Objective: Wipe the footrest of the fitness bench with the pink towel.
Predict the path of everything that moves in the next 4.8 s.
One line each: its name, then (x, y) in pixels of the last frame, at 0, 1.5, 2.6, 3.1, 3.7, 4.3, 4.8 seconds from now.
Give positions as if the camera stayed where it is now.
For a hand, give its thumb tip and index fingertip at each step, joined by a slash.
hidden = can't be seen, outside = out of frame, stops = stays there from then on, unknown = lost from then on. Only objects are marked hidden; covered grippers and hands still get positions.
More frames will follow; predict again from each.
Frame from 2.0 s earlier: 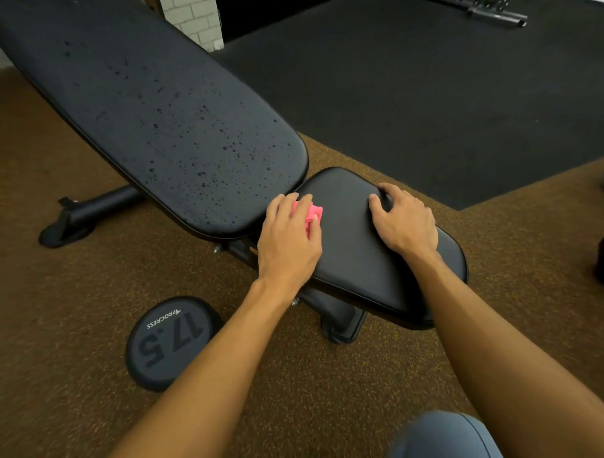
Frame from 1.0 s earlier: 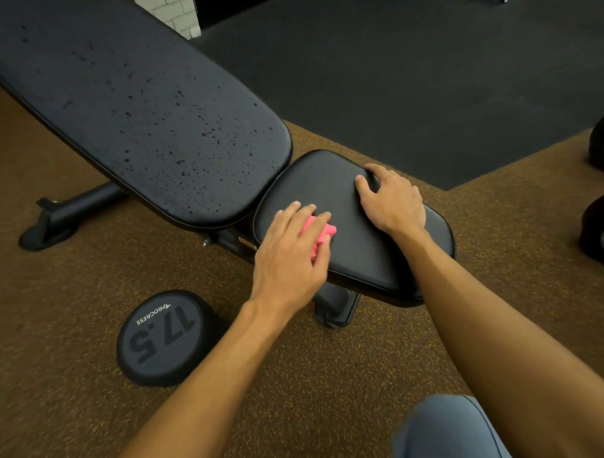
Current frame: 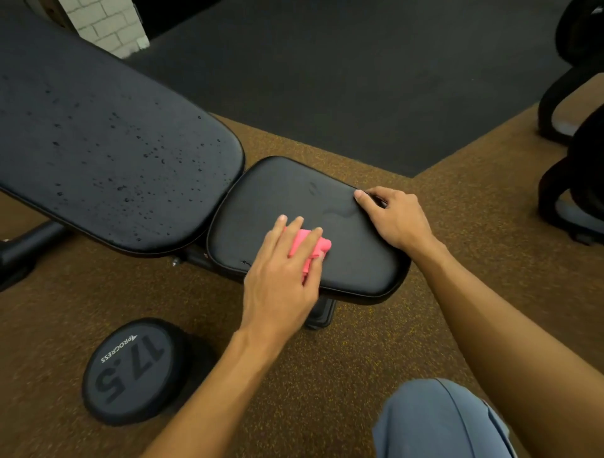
pink towel: (311, 247) (231, 243) (233, 279) (245, 280) (302, 294) (199, 246) (223, 225)
left hand: (316, 253)/(314, 227) (240, 244)/(228, 222) (231, 272)/(203, 266) (245, 272)/(215, 272) (302, 280)/(284, 278) (201, 241)/(195, 240) (227, 227)/(218, 224)

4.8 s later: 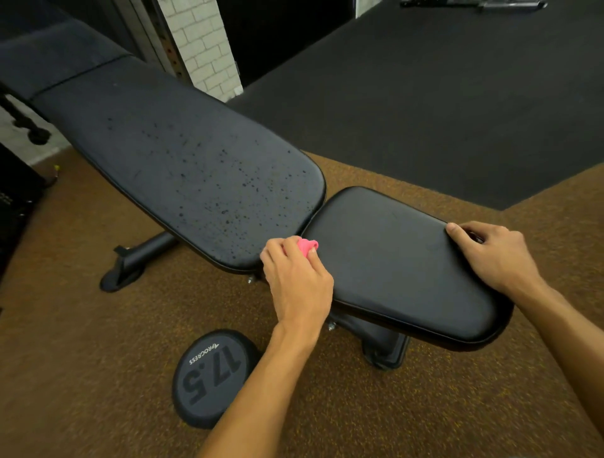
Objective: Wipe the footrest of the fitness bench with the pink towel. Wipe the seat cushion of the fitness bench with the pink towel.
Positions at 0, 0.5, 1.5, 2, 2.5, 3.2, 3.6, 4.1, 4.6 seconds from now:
pink towel: (306, 248) (319, 223) (351, 223) (338, 230) (322, 229) (271, 184) (268, 183) (267, 178) (272, 184)
left hand: (310, 250)/(301, 246) (323, 227)/(319, 217) (354, 218)/(344, 208) (312, 199)/(311, 198) (232, 165)/(229, 150) (221, 152)/(209, 130) stops
right hand: (451, 222)/(448, 229) (449, 223)/(446, 232) (448, 220)/(450, 238) (387, 217)/(388, 207) (302, 235)/(331, 210) (261, 195)/(271, 166) (263, 187)/(265, 170) (271, 185)/(263, 167) (279, 189)/(269, 171)

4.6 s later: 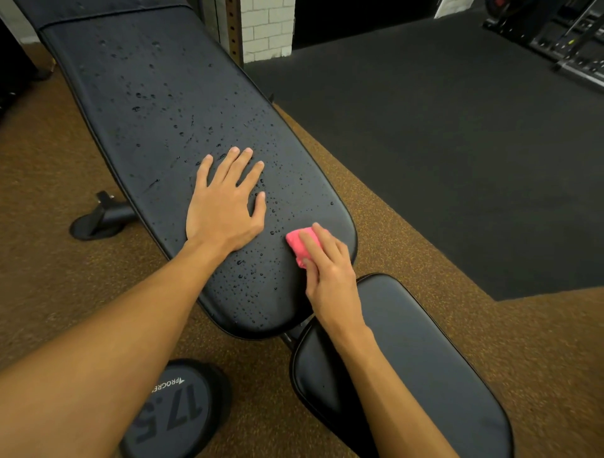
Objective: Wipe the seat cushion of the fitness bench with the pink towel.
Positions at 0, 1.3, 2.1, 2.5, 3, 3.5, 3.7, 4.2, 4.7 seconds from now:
pink towel: (304, 246) (329, 244) (319, 225) (319, 211) (315, 219) (317, 220) (314, 198) (290, 212) (295, 225)
right hand: (310, 255)/(306, 231) (330, 254)/(333, 229) (325, 234)/(319, 211) (326, 220)/(320, 197) (322, 227)/(314, 203) (323, 227)/(317, 204) (319, 207)/(315, 183) (296, 220)/(287, 197) (302, 232)/(292, 210)

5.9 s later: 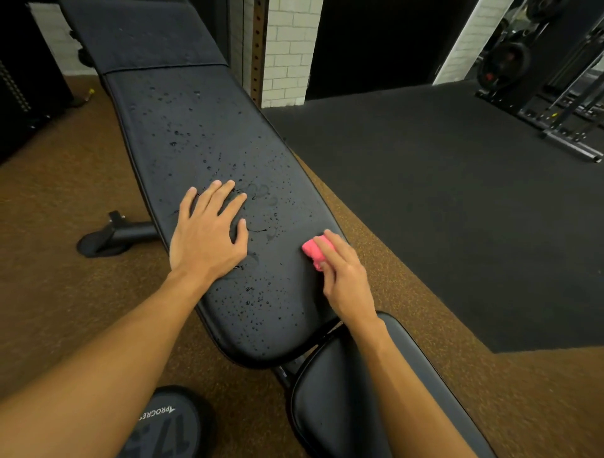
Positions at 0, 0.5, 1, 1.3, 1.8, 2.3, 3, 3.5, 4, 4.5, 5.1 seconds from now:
pink towel: (318, 251) (321, 228) (307, 232) (306, 258) (309, 261) (310, 284) (339, 293) (350, 275) (346, 271) (311, 312) (312, 309)
right hand: (324, 259)/(318, 236) (326, 235)/(320, 215) (312, 240)/(307, 218) (312, 266)/(305, 241) (315, 271)/(309, 246) (311, 293)/(309, 272) (340, 302)/(340, 284) (351, 283)/(350, 265) (345, 278)/(346, 261) (312, 320)/(312, 300) (309, 318)/(316, 299)

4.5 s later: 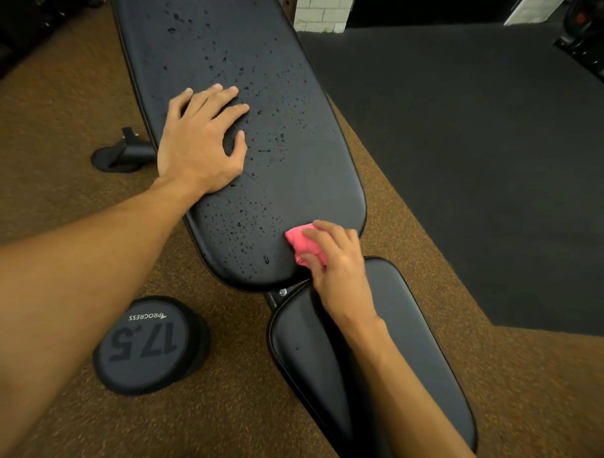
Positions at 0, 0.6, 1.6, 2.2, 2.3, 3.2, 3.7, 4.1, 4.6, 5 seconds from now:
pink towel: (306, 246) (308, 242) (256, 269) (215, 263) (211, 262) (244, 264) (282, 247) (281, 243) (285, 220) (287, 206)
right hand: (306, 254)/(309, 234) (303, 252)/(313, 233) (255, 280)/(259, 262) (215, 272)/(220, 261) (214, 273)/(216, 262) (247, 272)/(247, 255) (282, 252)/(284, 233) (282, 248)/(281, 229) (289, 223)/(287, 206) (292, 210)/(290, 193)

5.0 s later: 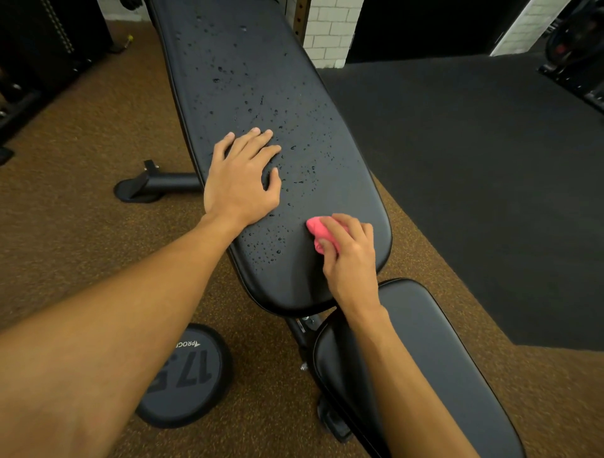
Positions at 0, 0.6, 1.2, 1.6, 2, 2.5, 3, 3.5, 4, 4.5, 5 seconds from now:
pink towel: (322, 233) (301, 222) (310, 229) (296, 247) (292, 221) (284, 225) (270, 223) (263, 242) (262, 259) (290, 288) (299, 294)
left hand: (274, 166)/(272, 144) (273, 166)/(273, 144) (272, 166)/(273, 145) (270, 170)/(272, 147) (243, 154)/(233, 121) (243, 151)/(236, 122) (242, 151)/(235, 122) (241, 152)/(235, 124) (243, 153)/(236, 124) (245, 212)/(250, 193) (317, 293)/(299, 270)
right hand: (327, 237)/(325, 220) (304, 230)/(299, 212) (314, 232)/(309, 217) (299, 254)/(293, 235) (299, 227)/(296, 206) (290, 232)/(284, 213) (274, 230)/(269, 210) (266, 250)/(261, 228) (263, 269)/(260, 248) (303, 303)/(304, 266) (356, 294)/(344, 280)

